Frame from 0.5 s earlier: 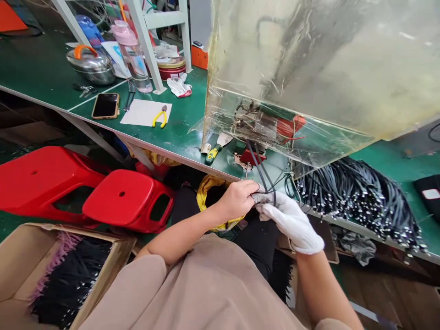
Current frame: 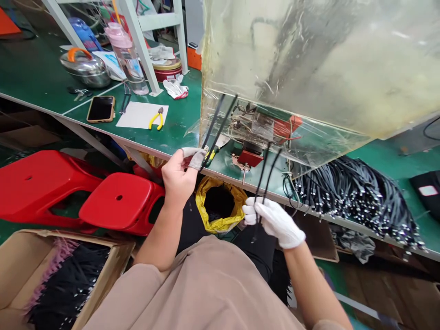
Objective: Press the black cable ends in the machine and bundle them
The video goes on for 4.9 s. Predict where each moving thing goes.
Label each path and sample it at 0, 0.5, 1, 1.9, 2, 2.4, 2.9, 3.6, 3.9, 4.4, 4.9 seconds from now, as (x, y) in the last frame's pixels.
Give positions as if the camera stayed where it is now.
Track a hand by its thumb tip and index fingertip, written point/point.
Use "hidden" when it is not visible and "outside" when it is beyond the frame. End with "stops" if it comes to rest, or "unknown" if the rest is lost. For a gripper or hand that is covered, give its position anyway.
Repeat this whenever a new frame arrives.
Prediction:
black flat cable bunch: (265, 183) (250, 177) (249, 171) (247, 165) (250, 166) (250, 166) (251, 162) (249, 169) (239, 176) (168, 184) (175, 179)
pair of black flat cables: (212, 138) (205, 147) (202, 150) (216, 147) (233, 153) (279, 177) (320, 213) (332, 193) (322, 169) (248, 178) (250, 175)
left hand: (201, 153)/(199, 151) (199, 166)/(192, 161) (193, 168)/(188, 164) (208, 172)/(202, 168) (222, 176)/(216, 173) (221, 166)/(224, 163) (254, 172)/(248, 173) (253, 187)/(252, 200) (239, 199)/(234, 221) (166, 209)/(186, 223) (174, 202)/(191, 219)
right hand: (257, 206)/(248, 203) (247, 171)/(243, 170) (245, 157)/(244, 156) (237, 181)/(227, 172) (220, 210)/(216, 187) (262, 212)/(246, 207) (306, 212)/(298, 201) (301, 213)/(293, 197) (272, 199)/(266, 192) (242, 188)/(239, 190) (246, 158)/(245, 159)

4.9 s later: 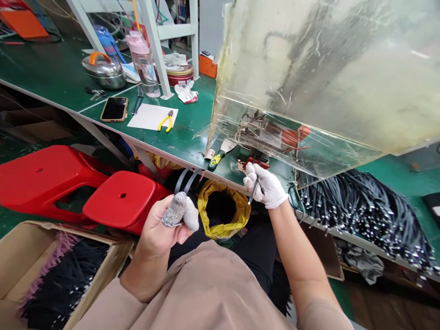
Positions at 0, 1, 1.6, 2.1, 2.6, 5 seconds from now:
black flat cable bunch: (187, 183) (210, 198) (235, 229) (191, 186) (195, 186) (109, 204)
pair of black flat cables: (255, 182) (254, 180) (249, 175) (249, 175) (249, 175) (191, 182)
left hand: (184, 206)/(198, 224) (208, 211)/(208, 240) (226, 249)/(222, 258) (198, 207)/(206, 209) (218, 212)/(214, 206) (183, 208)/(194, 232)
right hand: (252, 165)/(252, 165) (254, 182)/(231, 194) (248, 192)/(244, 199) (249, 207)/(250, 208) (346, 178)/(346, 176) (243, 213)/(238, 209)

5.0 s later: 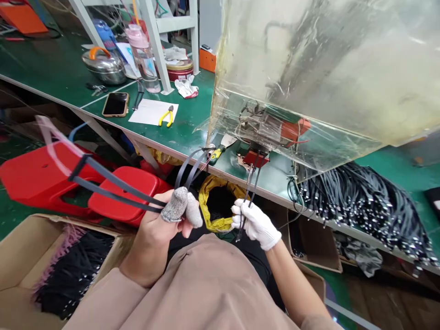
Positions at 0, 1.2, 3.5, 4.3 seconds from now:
black flat cable bunch: (113, 188) (149, 183) (197, 179) (247, 160)
pair of black flat cables: (190, 171) (194, 175) (207, 173) hidden
pair of black flat cables: (250, 191) (256, 176) (261, 167) (256, 165)
left hand: (183, 195)/(194, 219) (192, 189)/(200, 213) (224, 192)/(229, 192) (267, 179)/(256, 183)
right hand: (242, 205)/(238, 202) (254, 159)/(253, 156) (326, 173)/(328, 178) (383, 172)/(379, 174)

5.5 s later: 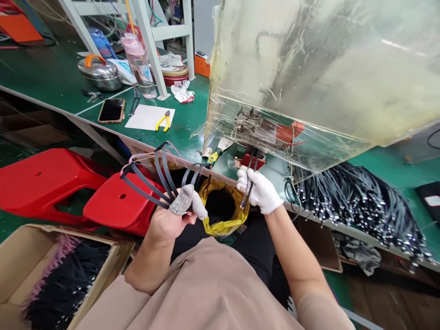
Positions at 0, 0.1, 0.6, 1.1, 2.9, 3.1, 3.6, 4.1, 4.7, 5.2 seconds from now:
black flat cable bunch: (155, 183) (154, 183) (153, 183) (158, 186) (186, 189) (188, 185) (213, 161) (241, 165) (194, 179) (164, 174)
pair of black flat cables: (250, 179) (250, 178) (249, 175) (250, 176) (250, 168) (250, 168) (250, 168) (251, 171) (229, 178) (195, 179)
pair of black flat cables: hidden hidden hidden hidden hidden hidden (378, 179) (374, 186) (307, 174) (252, 180)
left hand: (197, 189)/(199, 210) (197, 189)/(199, 210) (197, 192)/(197, 211) (198, 197)/(198, 218) (202, 205)/(206, 200) (207, 206)/(209, 198) (241, 174)/(234, 167) (261, 185)/(256, 196) (228, 197)/(221, 215) (199, 192)/(195, 210)
right hand: (246, 170)/(244, 170) (246, 164)/(244, 164) (248, 158)/(246, 154) (248, 159)/(244, 158) (335, 177)/(333, 174) (333, 183)/(339, 188) (378, 169)/(382, 165) (361, 177)/(359, 176) (265, 199)/(262, 196) (250, 171)/(247, 171)

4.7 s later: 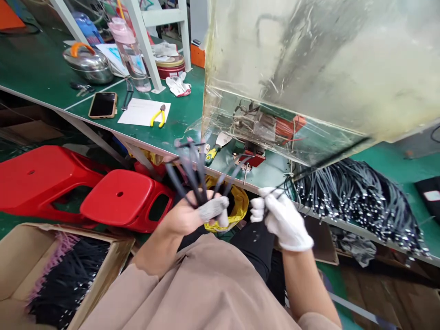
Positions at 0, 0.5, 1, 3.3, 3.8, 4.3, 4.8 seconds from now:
black flat cable bunch: (190, 179) (157, 175) (157, 177) (181, 190) (194, 181) (217, 156) (243, 161)
pair of black flat cables: (227, 179) (190, 181) (190, 181) hidden hidden hidden hidden
pair of black flat cables: (309, 172) (252, 178) (250, 174) (249, 168) stops
left hand: (226, 198)/(219, 216) (195, 194)/(192, 212) (191, 197)/(192, 212) (207, 209)/(207, 203) (218, 199)/(218, 196) (248, 174)/(240, 167) (263, 181)/(255, 196)
right hand: (265, 198)/(262, 194) (250, 169)/(246, 169) (252, 156)/(249, 154) (274, 196)/(272, 192) unknown

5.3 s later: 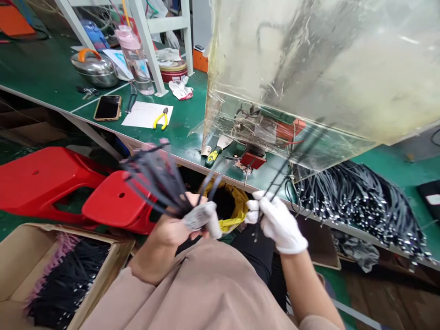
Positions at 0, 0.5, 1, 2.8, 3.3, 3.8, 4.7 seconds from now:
black flat cable bunch: (162, 183) (153, 183) (152, 186) (209, 216) (173, 193) (196, 186) (221, 156)
pair of black flat cables: (213, 181) (189, 179) (193, 185) (223, 219) (197, 191) hidden hidden
pair of black flat cables: (282, 179) (250, 178) (247, 184) (246, 169) stops
left hand: (212, 202)/(210, 221) (195, 193)/(191, 211) (194, 205)/(195, 222) (227, 236)/(216, 253) (201, 207)/(207, 217) (216, 200)/(220, 199) (249, 171)/(237, 175)
right hand: (262, 201)/(258, 197) (244, 180)/(241, 177) (241, 191)/(239, 189) (234, 186)/(233, 191) (242, 203)/(244, 205) (334, 178)/(332, 176) (404, 181)/(403, 171)

